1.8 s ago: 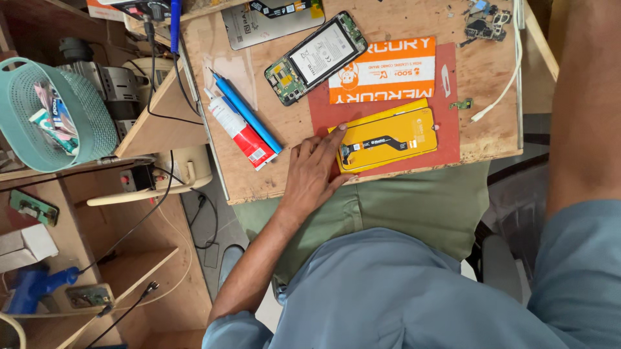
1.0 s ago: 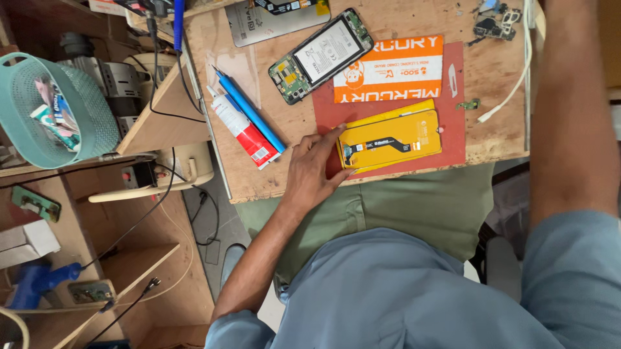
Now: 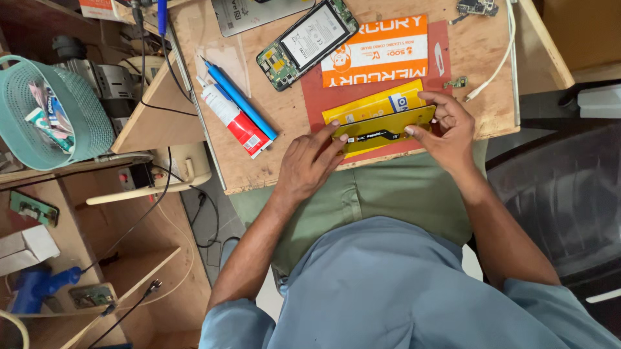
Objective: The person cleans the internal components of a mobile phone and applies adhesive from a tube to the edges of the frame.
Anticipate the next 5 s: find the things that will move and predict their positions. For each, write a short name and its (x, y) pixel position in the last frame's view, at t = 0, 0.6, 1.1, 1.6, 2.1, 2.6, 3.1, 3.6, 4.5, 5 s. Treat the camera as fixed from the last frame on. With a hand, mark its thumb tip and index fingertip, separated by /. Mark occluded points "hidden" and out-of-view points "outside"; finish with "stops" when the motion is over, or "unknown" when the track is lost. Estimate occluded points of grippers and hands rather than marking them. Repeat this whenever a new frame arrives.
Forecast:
left hand: (341, 157)/(342, 137) (340, 158)/(344, 138) (340, 158)/(344, 137) (344, 158)/(340, 129) (342, 149)/(324, 114) stops

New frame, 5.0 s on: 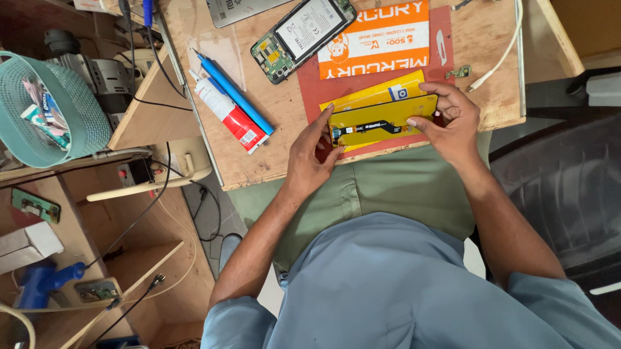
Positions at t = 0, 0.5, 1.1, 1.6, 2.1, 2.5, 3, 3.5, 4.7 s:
yellow-backed phone screen: (383, 119) (383, 120) (384, 122) (382, 119) (377, 118) (375, 120) (375, 121) (372, 124) (365, 48)
flat yellow packet: (376, 97) (376, 97) (376, 97) (376, 97) (376, 97) (376, 97) (376, 97) (370, 107) (361, 76)
opened phone frame: (303, 36) (303, 36) (303, 36) (303, 36) (303, 36) (303, 36) (303, 36) (303, 36) (269, 95)
white phone battery: (309, 29) (309, 29) (309, 29) (309, 29) (309, 29) (309, 29) (309, 29) (309, 29) (272, 92)
left hand: (342, 151)/(331, 106) (341, 151)/(330, 106) (343, 153)/(330, 107) (346, 156)/(330, 114) (344, 155)/(320, 99) (343, 159)/(325, 101) (343, 156)/(343, 123) (340, 158)/(334, 117) (275, 128)/(236, 89)
right hand: (409, 118)/(422, 87) (409, 118)/(421, 87) (413, 114)/(429, 81) (412, 110)/(438, 75) (399, 126)/(421, 78) (394, 147)/(404, 83) (387, 145)/(386, 100) (386, 147)/(384, 103) (377, 82)/(375, 31)

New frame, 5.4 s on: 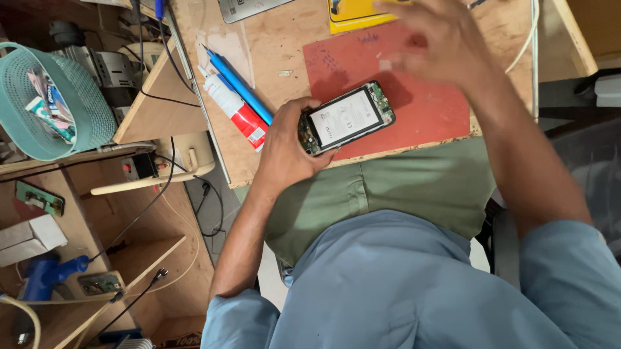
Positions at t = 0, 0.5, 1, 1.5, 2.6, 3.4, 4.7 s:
opened phone frame: (346, 118) (350, 83) (341, 77) (331, 80) (329, 178) (345, 154) (344, 87)
white phone battery: (345, 116) (342, 94) (339, 72) (337, 50) (336, 78) (272, 57) (272, 57)
left hand: (334, 145)/(316, 103) (323, 71)/(328, 68) (312, 57)/(298, 58) (296, 58)/(282, 61) (332, 135)/(333, 120) (334, 112)/(327, 110) (329, 63)/(322, 51)

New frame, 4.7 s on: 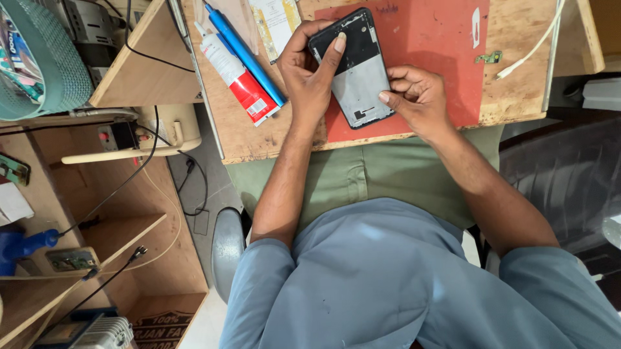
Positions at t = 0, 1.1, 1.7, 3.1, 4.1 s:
opened phone frame: (352, 69) (398, 88) (385, 102) (397, 109) (397, 109)
red and white adhesive tube: (239, 80) (239, 80) (233, 88) (455, 83) (462, 73)
small white tube cap: (199, 28) (199, 28) (192, 36) (362, 75) (361, 76)
left hand: (341, 40)/(335, 26) (289, 46)/(279, 28) (230, 70)/(189, 35) (368, 75)/(367, 73) (358, 65)/(355, 75)
right hand: (382, 95)/(380, 76) (428, 68)/(422, 61) (403, 80)/(399, 69) (421, 99)/(419, 62) (445, 84)/(433, 56)

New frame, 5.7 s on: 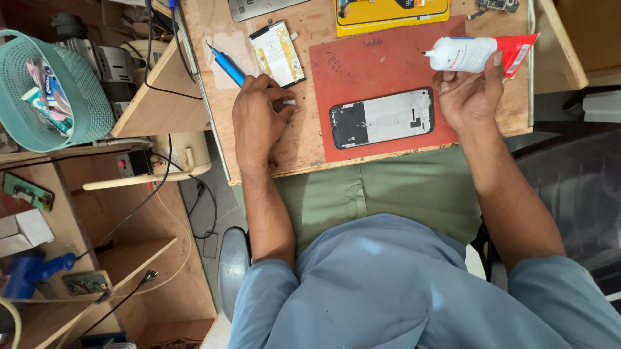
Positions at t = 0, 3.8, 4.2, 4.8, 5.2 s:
red and white adhesive tube: (480, 55) hidden hidden (468, 42) (482, 51)
pink cloth: hidden hidden hidden (64, 64) (282, 59)
right hand: (503, 55)/(467, 50) (457, 34)/(450, 42) (445, 49)/(443, 54) (493, 51)/(470, 50) (497, 59)/(462, 48)

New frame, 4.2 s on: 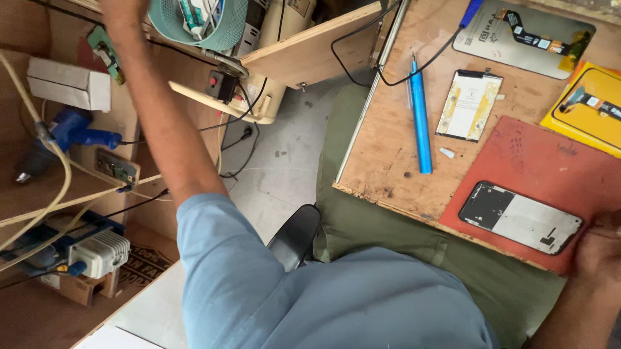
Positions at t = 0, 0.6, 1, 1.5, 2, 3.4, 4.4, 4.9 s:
pink cloth: hidden (329, 20) (501, 137) (602, 192) (590, 186) (603, 210) (596, 206) (610, 215)

